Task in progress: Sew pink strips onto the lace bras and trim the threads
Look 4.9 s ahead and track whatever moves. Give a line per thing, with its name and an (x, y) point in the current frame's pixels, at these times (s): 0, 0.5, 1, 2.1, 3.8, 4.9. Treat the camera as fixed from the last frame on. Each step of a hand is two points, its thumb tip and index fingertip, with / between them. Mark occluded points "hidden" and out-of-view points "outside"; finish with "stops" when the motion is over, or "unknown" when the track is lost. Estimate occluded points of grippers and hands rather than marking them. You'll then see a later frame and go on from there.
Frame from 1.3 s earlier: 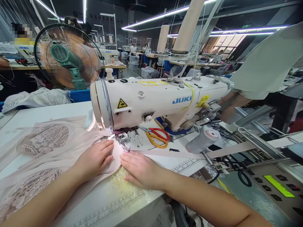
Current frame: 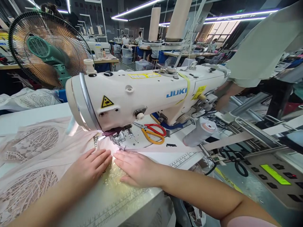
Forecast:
pale pink lace bra: (43, 163) (39, 157) (35, 158) (32, 136) stops
pale pink lace bra: (149, 220) (149, 220) (149, 220) outside (37, 211) (38, 186)
left hand: (102, 166)/(113, 158) (99, 152)/(108, 146) (84, 189)/(85, 175) outside (88, 190)/(98, 173) (112, 155)/(110, 144)
right hand: (119, 181)/(114, 161) (118, 181)/(114, 162) (119, 181)/(114, 162) (141, 200)/(139, 192) (106, 159)/(108, 159) (126, 192)/(122, 176)

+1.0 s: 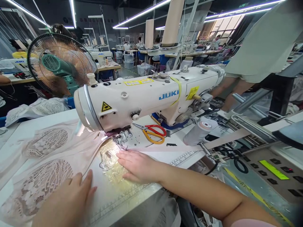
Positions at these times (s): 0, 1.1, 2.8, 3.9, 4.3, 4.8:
pale pink lace bra: (50, 158) (47, 139) stops
pale pink lace bra: (156, 214) outside (49, 206) (52, 182) (50, 179) (54, 173)
left hand: (91, 185)/(92, 173) outside (94, 184)/(103, 170) (115, 155)/(113, 145) (112, 154)/(113, 149) (107, 167)/(118, 159)
right hand: (122, 178)/(117, 161) (145, 199)/(143, 192) (110, 158)/(112, 158) (128, 187)/(124, 174) (118, 189)/(118, 171) (117, 186)/(115, 172)

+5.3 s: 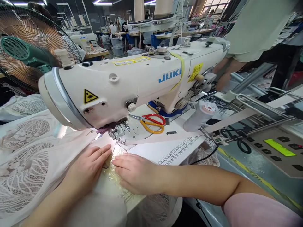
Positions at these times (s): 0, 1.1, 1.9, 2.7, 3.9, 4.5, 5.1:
pale pink lace bra: (40, 183) (32, 183) (57, 192) (53, 187) (49, 185) (46, 182) (39, 184)
left hand: (103, 160)/(113, 151) (96, 153)/(108, 146) (61, 173)/(68, 154) (24, 167)/(24, 184) (101, 156)/(108, 145) (102, 151)/(107, 141) (103, 156)/(107, 152)
right hand: (118, 183)/(116, 173) (119, 181)/(115, 172) outside (117, 156)/(116, 158) (112, 185)/(106, 164) (118, 181)/(111, 161) (118, 174)/(112, 159)

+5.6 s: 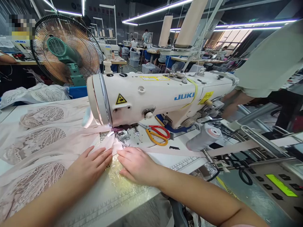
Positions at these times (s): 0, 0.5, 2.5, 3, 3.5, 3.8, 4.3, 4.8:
pale pink lace bra: (47, 161) (48, 157) (49, 124) stops
pale pink lace bra: (149, 214) (149, 214) outside (90, 225) (56, 185) (50, 178) (43, 180) (44, 176)
left hand: (105, 165)/(113, 157) (98, 159)/(113, 152) unknown
right hand: (118, 172)/(118, 159) (116, 173)/(117, 157) outside (133, 193)/(133, 185) (110, 150)/(110, 148) (122, 166)/(121, 161) (129, 187)/(124, 176) (125, 187)/(122, 171)

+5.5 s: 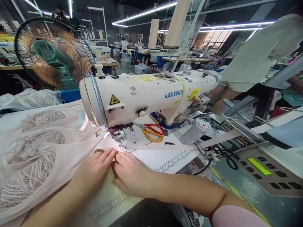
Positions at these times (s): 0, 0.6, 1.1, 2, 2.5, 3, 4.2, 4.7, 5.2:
pale pink lace bra: (45, 177) (44, 172) (41, 173) (44, 179) (60, 181) (52, 181) (43, 177) (44, 176) (45, 174)
left hand: (102, 163)/(115, 152) (97, 157)/(113, 151) (95, 156)/(112, 152) (80, 159)/(93, 147) unknown
right hand: (112, 182)/(112, 164) (129, 177)/(125, 167) (130, 177)/(125, 167) outside outside/(113, 224) (127, 168)/(126, 171) (119, 204)/(114, 180) (116, 204)/(110, 170) (116, 205)/(110, 171)

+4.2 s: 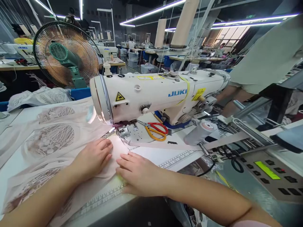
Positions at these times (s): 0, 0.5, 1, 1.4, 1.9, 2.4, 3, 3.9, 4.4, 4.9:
pale pink lace bra: (57, 163) (57, 162) (58, 161) (57, 160) (57, 159) (59, 154) (58, 150) (58, 146) (59, 142) (55, 138)
left hand: (111, 153)/(113, 148) (111, 148)/(114, 142) (113, 149)/(115, 141) (115, 149)/(116, 139) (114, 149)/(117, 139) (115, 148)/(116, 141) (109, 155)/(117, 152) (108, 144)/(115, 143) (97, 147)/(104, 142) (68, 170)/(63, 155)
right hand: (121, 193)/(118, 172) (118, 193)/(114, 163) (118, 194)/(114, 164) (118, 193)/(114, 163) (118, 190)/(115, 163) (116, 177)/(115, 155) (120, 168)/(119, 156) (121, 168)/(120, 157) (121, 167)/(120, 158) (130, 184)/(125, 176)

